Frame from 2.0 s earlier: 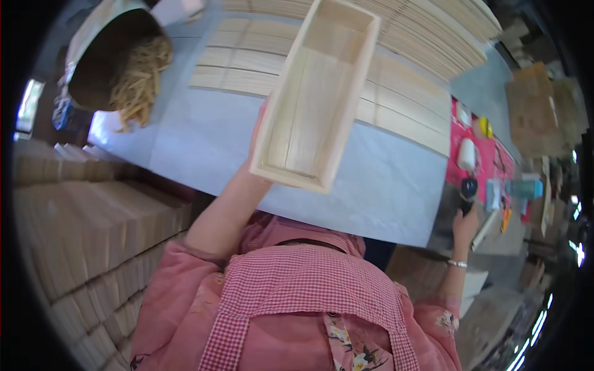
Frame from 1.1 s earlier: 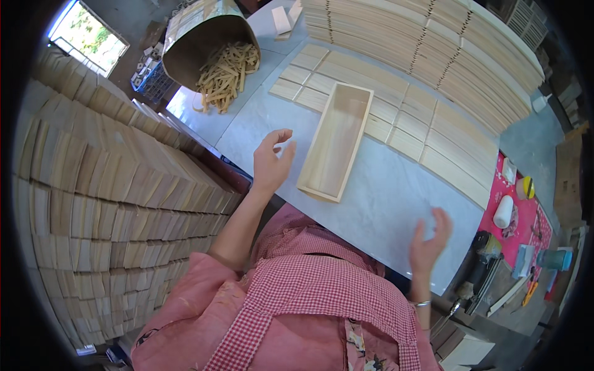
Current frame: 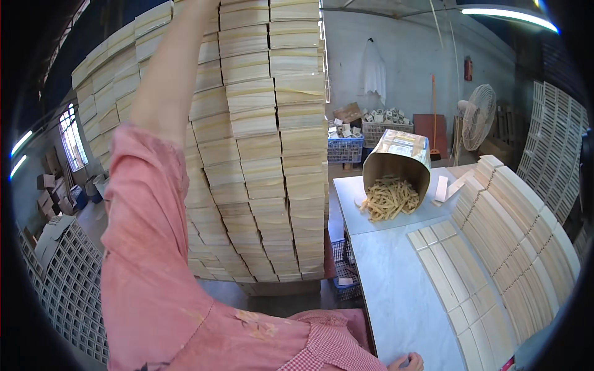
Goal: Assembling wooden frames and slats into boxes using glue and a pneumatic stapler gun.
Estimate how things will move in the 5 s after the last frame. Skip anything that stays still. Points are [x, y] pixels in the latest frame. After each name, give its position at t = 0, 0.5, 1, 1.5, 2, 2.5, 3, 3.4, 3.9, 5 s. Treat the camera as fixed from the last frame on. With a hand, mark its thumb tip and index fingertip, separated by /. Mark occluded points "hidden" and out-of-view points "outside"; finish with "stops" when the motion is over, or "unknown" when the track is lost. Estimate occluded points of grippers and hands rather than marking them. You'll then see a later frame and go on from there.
grooved wooden frame strip: [452, 326] [452, 326] [452, 326] [446, 321] [467, 320] [459, 334] [427, 338] [429, 339] [428, 339] [436, 325]
right hand: [406, 355]/[412, 352] outside outside outside outside [444, 360]/[447, 358] [418, 338]/[423, 339] [416, 342]/[422, 343] [416, 345]/[422, 344] [429, 339]/[444, 326]

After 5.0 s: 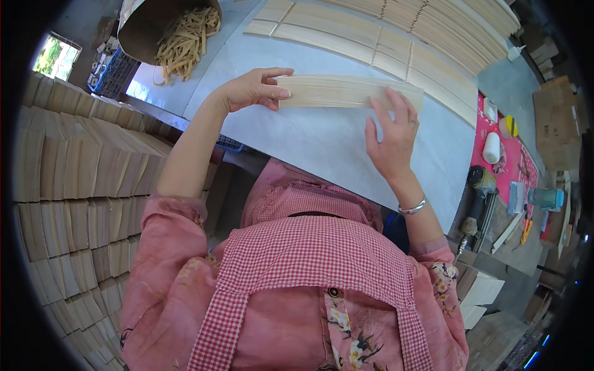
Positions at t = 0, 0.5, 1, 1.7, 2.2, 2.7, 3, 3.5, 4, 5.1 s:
grooved wooden frame strip: [348, 93] [351, 99] [343, 128] [337, 130] [356, 114] [364, 120] [362, 115] [359, 120] [357, 121] [361, 116]
tan rubber band: hidden hidden hidden [218, 45] [321, 49] [314, 84] [316, 96] [370, 117] [357, 147] [304, 106]
left hand: [289, 94]/[291, 76] [290, 114]/[298, 74] [314, 139]/[311, 92] [314, 142]/[313, 98] [308, 134]/[305, 83] [308, 138]/[308, 90] [307, 137]/[306, 89] [297, 137]/[299, 89] [294, 138]/[297, 89] [300, 109]/[300, 108]
right hand: [371, 121]/[374, 99] [352, 135]/[347, 110] [232, 53]/[235, 50] [233, 49]/[237, 49] [324, 47]/[320, 43] [306, 98]/[303, 93] [316, 133]/[322, 126] [423, 160]/[420, 147] [420, 145]/[418, 121] [301, 126]/[310, 121]

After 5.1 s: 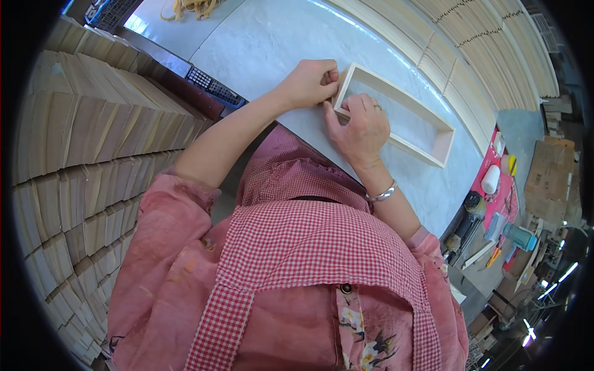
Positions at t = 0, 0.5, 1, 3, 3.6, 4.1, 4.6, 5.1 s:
grooved wooden frame strip: [394, 116] [397, 118] [390, 117] [398, 104] stops
white glue bottle with red nozzle: [491, 179] [491, 179] [491, 179] [402, 125] [399, 113] [409, 88] [433, 111] [458, 142]
left hand: [333, 87]/[333, 86] [346, 94]/[345, 79] [329, 102]/[330, 92] [367, 166]/[372, 146] [366, 172]/[370, 150] unknown
right hand: [333, 108]/[346, 106] [348, 124]/[338, 112] [444, 165]/[453, 157] [409, 136]/[430, 122] [401, 121]/[423, 108] [411, 90]/[432, 87] [439, 113]/[454, 114] [465, 144]/[477, 148]

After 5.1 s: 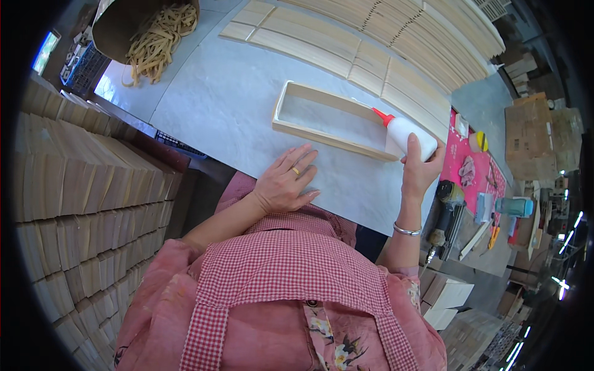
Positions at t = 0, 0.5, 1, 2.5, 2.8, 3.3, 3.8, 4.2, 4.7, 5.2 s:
white glue bottle with red nozzle: [409, 137] [350, 91] [379, 97] [438, 166] [390, 151] [337, 130] [391, 154] [423, 172] [435, 167] [425, 135]
right hand: [412, 136]/[427, 135] [356, 87]/[372, 86] [386, 89]/[396, 93] [448, 157]/[451, 159] [402, 146]/[407, 145] [345, 123]/[359, 118] [402, 147]/[409, 146] [434, 166]/[438, 167] [445, 162]/[448, 165] [436, 130]/[438, 135]

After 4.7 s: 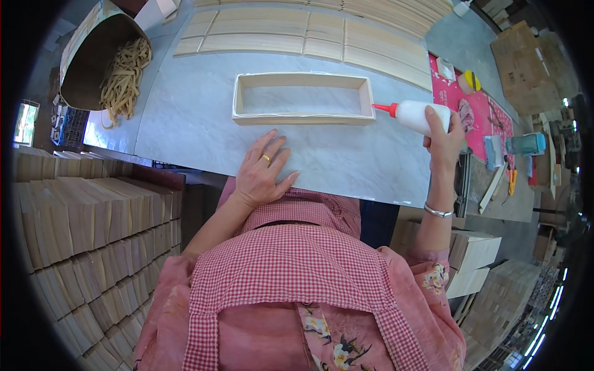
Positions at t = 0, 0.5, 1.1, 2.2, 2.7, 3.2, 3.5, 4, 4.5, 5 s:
grooved wooden frame strip: [303, 98] [303, 98] [303, 98] [309, 121] [305, 124] [306, 131] [314, 133] [310, 125] [297, 123] [309, 114]
white glue bottle with red nozzle: [420, 117] [400, 86] [446, 82] [450, 94] stops
left hand: [295, 171]/[287, 152] [294, 172]/[287, 153] [232, 158]/[216, 134] [248, 135]/[244, 105] [251, 142]/[243, 108] [251, 148]/[245, 118] [254, 149]/[251, 123] [256, 151]/[246, 111] [252, 152]/[240, 104] [237, 140]/[237, 94]
right hand: [429, 108]/[435, 111] [409, 77]/[415, 82] [444, 82]/[457, 90] [359, 104]/[346, 106] [341, 112]/[333, 101] [335, 137]/[336, 106] [320, 154]/[322, 122] [375, 116]/[357, 95] [332, 100]/[335, 80] [464, 116]/[467, 110]

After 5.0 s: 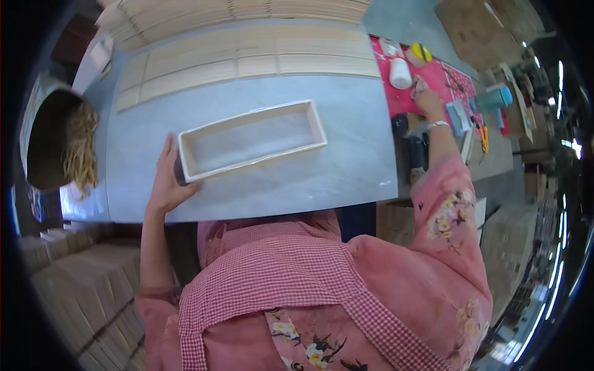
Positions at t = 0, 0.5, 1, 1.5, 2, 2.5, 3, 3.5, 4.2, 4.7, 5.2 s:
thin flat wooden panel: hidden [463, 210] [462, 209] [482, 246] [415, 270] [511, 212] [248, 140] [247, 140] [254, 136] [252, 138] [249, 139]
left hand: [195, 183]/[181, 139] [184, 175]/[174, 137] [183, 177]/[171, 139] [176, 172]/[169, 136] [161, 160]/[158, 132] [187, 182]/[180, 156] [196, 178]/[186, 163] [193, 176]/[186, 167] [189, 177]/[182, 169] stops
right hand: [415, 86]/[416, 80] [423, 98]/[435, 100] [468, 198]/[467, 217] [483, 251]/[479, 260] [400, 268]/[399, 279] [473, 229]/[488, 224] [325, 144]/[299, 112] [318, 143]/[294, 118] [338, 144]/[336, 132] [334, 145]/[334, 143] [259, 162]/[273, 143]

